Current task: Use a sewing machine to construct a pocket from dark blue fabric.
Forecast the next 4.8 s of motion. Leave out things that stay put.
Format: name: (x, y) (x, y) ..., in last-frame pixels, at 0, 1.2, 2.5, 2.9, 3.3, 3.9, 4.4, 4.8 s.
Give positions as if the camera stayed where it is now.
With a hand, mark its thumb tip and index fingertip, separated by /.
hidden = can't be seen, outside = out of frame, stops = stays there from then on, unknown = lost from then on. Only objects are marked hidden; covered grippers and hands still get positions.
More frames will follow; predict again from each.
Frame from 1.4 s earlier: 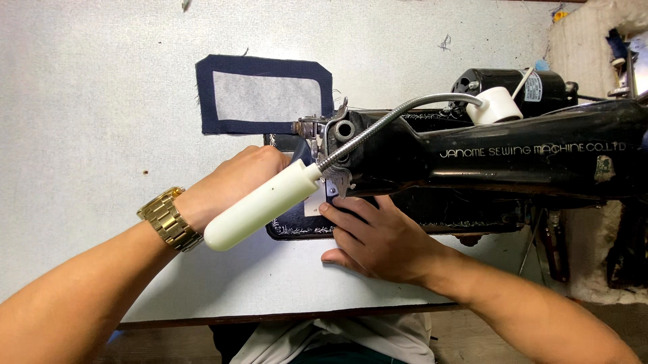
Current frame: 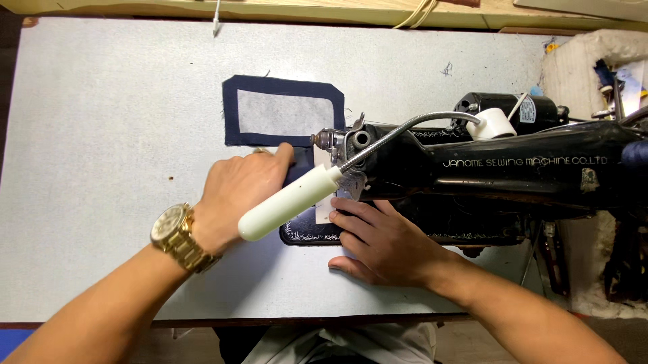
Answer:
dark blue fabric pocket piece: (299, 187) (282, 170) stops
left hand: (274, 186)/(281, 174) (312, 190)/(346, 194) (332, 222)/(327, 201) (334, 218)/(329, 198) (310, 182)/(319, 191) (304, 185)/(321, 193) (296, 196)/(328, 200) (302, 185)/(331, 201)
right hand: (325, 259)/(346, 240) (331, 245)/(348, 230) (336, 247)/(358, 237) (322, 271)/(367, 248) (319, 276)/(364, 249) (318, 280)/(360, 248) (318, 280)/(361, 247) (324, 286)/(368, 255)

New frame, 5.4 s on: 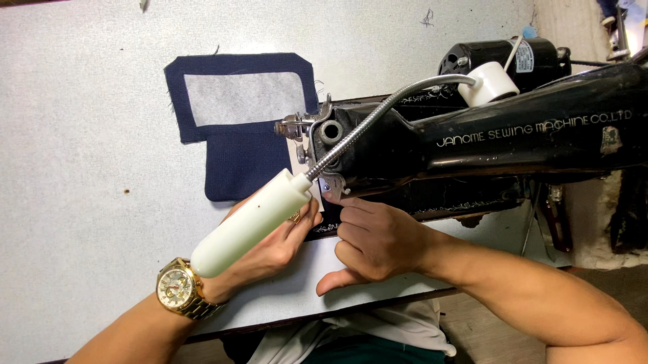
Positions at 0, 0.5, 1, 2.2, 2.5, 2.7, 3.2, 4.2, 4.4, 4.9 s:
dark blue fabric pocket piece: (255, 169) (259, 170) (253, 167) (249, 162) (248, 159) (247, 156) (244, 151) (242, 147) stops
white card strip: (302, 169) (305, 166) (303, 166) (298, 159) (296, 157) (297, 155) (295, 151) (295, 148) stops
left hand: (265, 192)/(312, 197) (285, 180)/(317, 186) (301, 215)/(319, 201) (293, 215)/(309, 198) (289, 221)/(305, 199) (286, 221)/(305, 197) (290, 206)/(306, 184) (290, 202)/(305, 175) (286, 194)/(301, 174) (289, 197)/(301, 167)
right hand: (317, 295)/(361, 254) (317, 261)/(345, 220) (312, 264)/(340, 218) (315, 265)/(338, 211) (314, 264)/(340, 211) (313, 263)/(338, 211) (309, 244)/(344, 219) (330, 232)/(358, 221) (359, 237)/(384, 232) unknown

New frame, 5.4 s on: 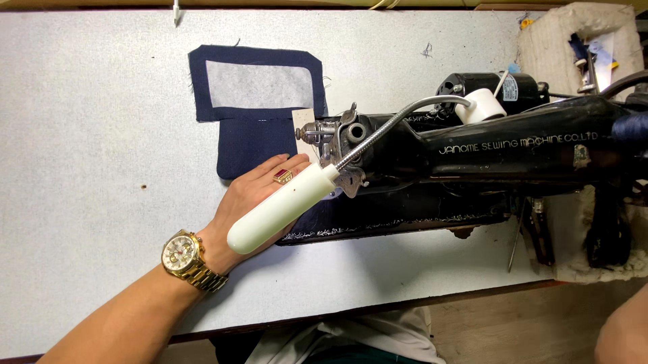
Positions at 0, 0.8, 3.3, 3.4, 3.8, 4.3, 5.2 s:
dark blue fabric pocket piece: (263, 149) (247, 167) (289, 209) (290, 210) (287, 208) (290, 209) (314, 259)
white card strip: (308, 150) (290, 181) (287, 198) (289, 199) (287, 196) (288, 198) (321, 227)
left hand: (304, 204)/(309, 176) (324, 224)/(315, 178) (338, 239)/(317, 177) (339, 237)/(316, 180) (338, 237)/(310, 190) (339, 237)/(318, 179) (343, 248)/(324, 189)
right hand: (627, 324)/(632, 288) (332, 96)/(320, 70) outside/(605, 233) (565, 202)/(521, 237) (561, 199)/(519, 203) outside (333, 91)/(323, 69)

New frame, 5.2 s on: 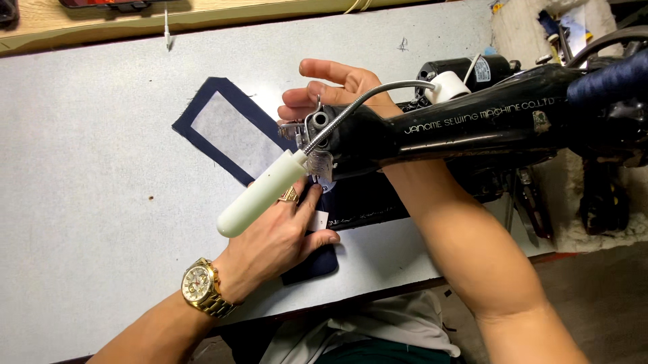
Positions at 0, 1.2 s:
dark blue fabric pocket piece: (312, 248) (302, 256)
right hand: (309, 88)/(302, 70) (566, 196)/(483, 197)

